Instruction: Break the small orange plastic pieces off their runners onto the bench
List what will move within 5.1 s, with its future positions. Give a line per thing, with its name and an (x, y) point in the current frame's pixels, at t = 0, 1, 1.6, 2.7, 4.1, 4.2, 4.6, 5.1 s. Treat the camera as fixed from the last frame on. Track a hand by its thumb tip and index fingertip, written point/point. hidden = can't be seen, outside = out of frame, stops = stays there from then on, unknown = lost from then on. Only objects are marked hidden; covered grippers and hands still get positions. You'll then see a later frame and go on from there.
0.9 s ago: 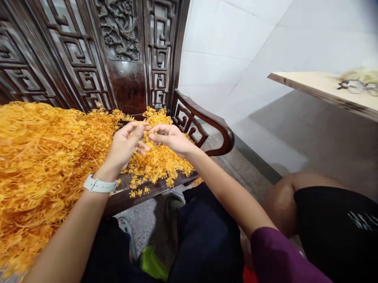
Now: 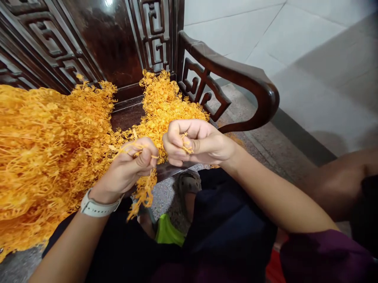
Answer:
orange plastic runner with small flower pieces: (144, 177) (161, 140) (219, 101) (216, 95) (151, 125) (150, 125) (167, 129) (178, 120)
left hand: (151, 149)/(153, 164) (145, 126)/(137, 110) (161, 168)/(140, 153) (170, 119)/(165, 111) (139, 119)/(143, 129) (135, 117)/(140, 125) (151, 123)/(148, 125) (155, 126)/(148, 131)
right hand: (181, 146)/(182, 145) (150, 126)/(156, 131) (213, 104)/(220, 104) (209, 96)/(217, 102) (161, 126)/(172, 132) (159, 129)/(170, 135) (172, 116)/(181, 125) (198, 87)/(188, 111)

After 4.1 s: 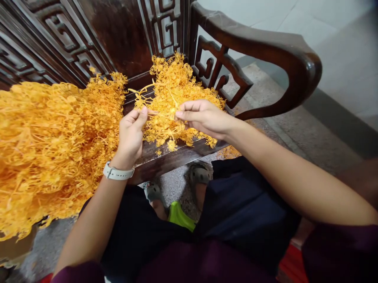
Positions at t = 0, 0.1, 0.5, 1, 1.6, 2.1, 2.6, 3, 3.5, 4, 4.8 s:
orange plastic runner with small flower pieces: (161, 112) (160, 113) (177, 116) (189, 106) (192, 112) (188, 127) (170, 138) (168, 138) (195, 124) (200, 121) (179, 120)
left hand: (149, 107)/(153, 117) (145, 106)/(150, 113) (160, 111)/(158, 113) (165, 113)/(158, 120) (169, 126)/(165, 131) (184, 124)/(180, 129) (162, 115)/(160, 121) (165, 120)/(158, 121) (154, 114)/(156, 117) (179, 121)/(179, 126) (118, 93)/(121, 107)
right hand: (171, 113)/(183, 119) (169, 116)/(180, 123) (183, 101)/(192, 111) (212, 65)/(200, 96) (204, 81)/(205, 91) (198, 72)/(194, 101) (179, 93)/(182, 112) (172, 110)/(178, 123) (213, 65)/(205, 98) (222, 59)/(215, 90) (189, 88)/(204, 97)

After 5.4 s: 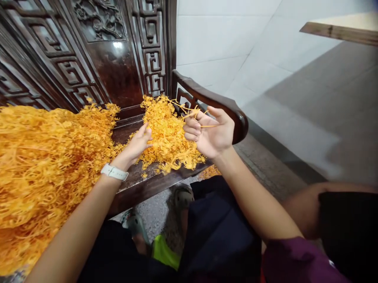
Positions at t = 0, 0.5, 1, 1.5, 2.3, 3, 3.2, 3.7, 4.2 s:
orange plastic runner with small flower pieces: (185, 132) (197, 127) (173, 142) (178, 142) (198, 125) (203, 122) (206, 125) (187, 129) (172, 138)
left hand: (153, 129)/(153, 126) (169, 152)/(165, 159) (148, 145)/(146, 152) (158, 159)/(154, 168) (162, 173)/(160, 165) (169, 147)/(168, 143) (178, 155)/(174, 152) (163, 152)/(159, 147) (127, 136)/(133, 149)
right hand: (207, 100)/(199, 118) (240, 102)/(211, 99) (176, 141)/(169, 129) (184, 129)/(173, 121) (203, 119)/(199, 112) (199, 124)/(196, 112) (200, 125)/(192, 114) (202, 111)/(174, 124) (186, 122)/(187, 128)

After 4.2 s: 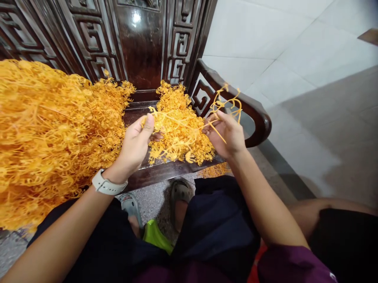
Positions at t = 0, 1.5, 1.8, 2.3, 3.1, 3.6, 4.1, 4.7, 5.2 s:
orange plastic runner with small flower pieces: (198, 126) (202, 166) (201, 167) (219, 173) (202, 138) (222, 173) (233, 160) (232, 158) (228, 168)
left hand: (155, 114)/(155, 130) (177, 139)/(171, 152) (177, 148)/(168, 151) (162, 124)/(158, 130) (216, 112)/(206, 125) (226, 123)/(209, 129) (195, 103)/(192, 103) (225, 129)/(209, 139) (230, 137)/(205, 146)
right hand: (215, 112)/(212, 119) (176, 141)/(179, 147) (174, 147)/(176, 149) (187, 128)/(192, 137) (224, 112)/(220, 119) (235, 112)/(233, 126) (248, 106)/(242, 122) (247, 109)/(246, 119) (235, 107)/(240, 116)

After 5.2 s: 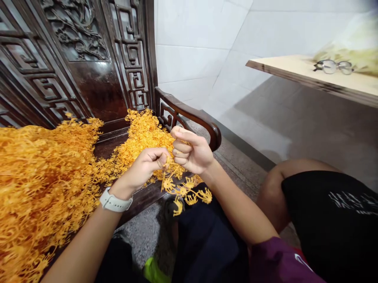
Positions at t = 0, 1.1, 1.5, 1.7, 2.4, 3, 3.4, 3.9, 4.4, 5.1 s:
orange plastic runner with small flower pieces: (180, 186) (177, 168) (157, 166) (168, 191) (177, 179) (175, 168) (162, 158) (153, 161) (155, 163) (162, 162)
left hand: (173, 158)/(161, 169) (154, 134)/(154, 130) (165, 143)/(160, 152) (159, 143)/(154, 155) (157, 148)/(153, 151) (164, 147)/(165, 150) (162, 147)/(164, 149) (159, 148)/(157, 152) (160, 159)/(157, 156) (159, 152)/(157, 162)
right hand: (170, 134)/(179, 138) (182, 127)/(172, 133) (163, 146)/(163, 138) (161, 145)/(163, 147) (172, 135)/(175, 138) (178, 130)/(182, 126) (174, 139)/(178, 128) (160, 154)/(162, 152) (161, 157)/(165, 161) (156, 151)/(165, 157)

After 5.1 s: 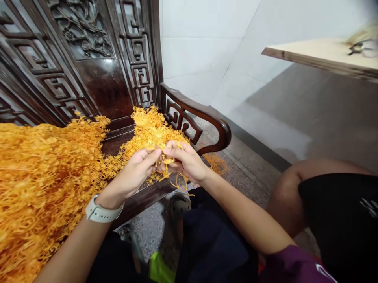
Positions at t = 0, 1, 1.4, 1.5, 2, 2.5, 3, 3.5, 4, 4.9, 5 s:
orange plastic runner with small flower pieces: (169, 161) (149, 177) (151, 173) (150, 175) (158, 187) (156, 174) (165, 149) (163, 154) (149, 163) (140, 161) (137, 163)
left hand: (165, 150)/(163, 160) (141, 164)/(142, 167) (131, 168)/(124, 181) (128, 165)/(122, 178) (143, 160)/(136, 142) (144, 158)/(144, 171) (138, 145)/(137, 144) (155, 139)/(154, 139) (149, 149)/(142, 147) (133, 144)/(123, 145) (133, 147)/(123, 147)
right hand: (163, 149)/(172, 156) (130, 156)/(147, 162) (133, 155)/(154, 158) (134, 154)/(155, 158) (145, 153)/(160, 160) (151, 144)/(161, 155) (160, 136)/(163, 143) (157, 144)/(161, 151) (144, 144)/(146, 147) (127, 154)/(135, 153) (126, 157)/(133, 155)

